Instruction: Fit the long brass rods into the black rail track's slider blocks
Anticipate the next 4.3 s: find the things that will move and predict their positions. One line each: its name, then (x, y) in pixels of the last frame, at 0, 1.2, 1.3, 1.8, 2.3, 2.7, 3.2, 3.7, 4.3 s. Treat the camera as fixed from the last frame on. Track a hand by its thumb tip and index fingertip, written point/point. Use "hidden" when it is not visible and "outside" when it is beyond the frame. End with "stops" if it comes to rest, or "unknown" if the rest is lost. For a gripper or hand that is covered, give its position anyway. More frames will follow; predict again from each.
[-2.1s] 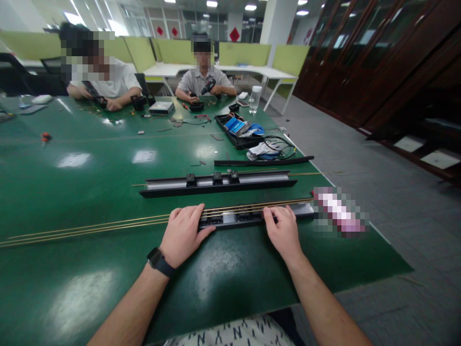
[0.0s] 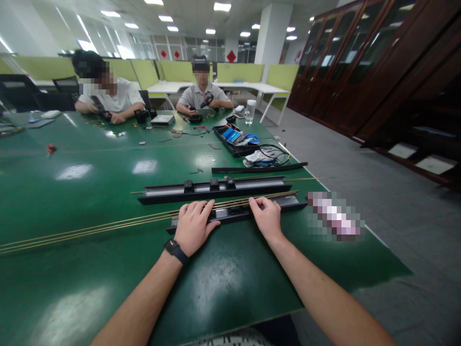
bunch of long brass rods: (151, 218) (163, 217) (163, 217) (159, 218) (155, 217) stops
right hand: (250, 196)/(252, 207) (254, 203)/(255, 213) (255, 203)/(256, 213) (253, 202)/(255, 214) (256, 202)/(257, 213) stops

